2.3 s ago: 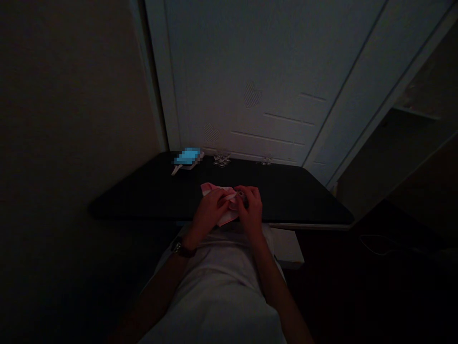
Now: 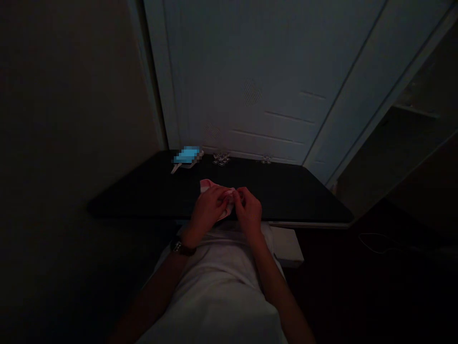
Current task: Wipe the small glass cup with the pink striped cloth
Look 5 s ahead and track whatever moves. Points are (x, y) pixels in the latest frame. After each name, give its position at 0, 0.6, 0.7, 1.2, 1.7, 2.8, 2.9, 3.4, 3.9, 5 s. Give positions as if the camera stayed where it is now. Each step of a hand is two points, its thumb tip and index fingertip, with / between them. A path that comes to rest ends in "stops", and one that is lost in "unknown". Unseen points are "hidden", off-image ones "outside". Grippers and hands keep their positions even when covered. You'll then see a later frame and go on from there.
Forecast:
left hand: (228, 199)/(232, 191) (227, 201)/(231, 192) (227, 199)/(231, 193) (225, 196)/(229, 190) (230, 199)/(234, 195) (229, 201)/(234, 192) (229, 201)/(233, 192) (221, 194)/(224, 185) stops
right hand: (237, 194)/(235, 195) (253, 191)/(247, 191) (254, 191)/(247, 190) (248, 193)/(245, 190) (247, 193)/(246, 187) (239, 195)/(240, 191) (239, 196)/(239, 191) (237, 199)/(236, 186) (234, 199)/(236, 200) (234, 197)/(235, 200)

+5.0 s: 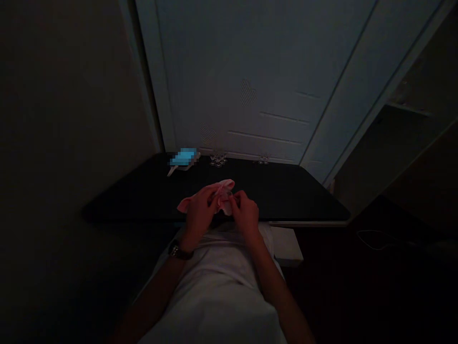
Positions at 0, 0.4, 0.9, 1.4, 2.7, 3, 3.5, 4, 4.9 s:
left hand: (220, 195)/(223, 188) (221, 196)/(224, 188) (221, 194)/(223, 187) (221, 195)/(223, 187) (212, 198)/(213, 183) (216, 195)/(217, 191) (212, 191)/(212, 191) (214, 201)/(212, 181) (217, 194)/(220, 189)

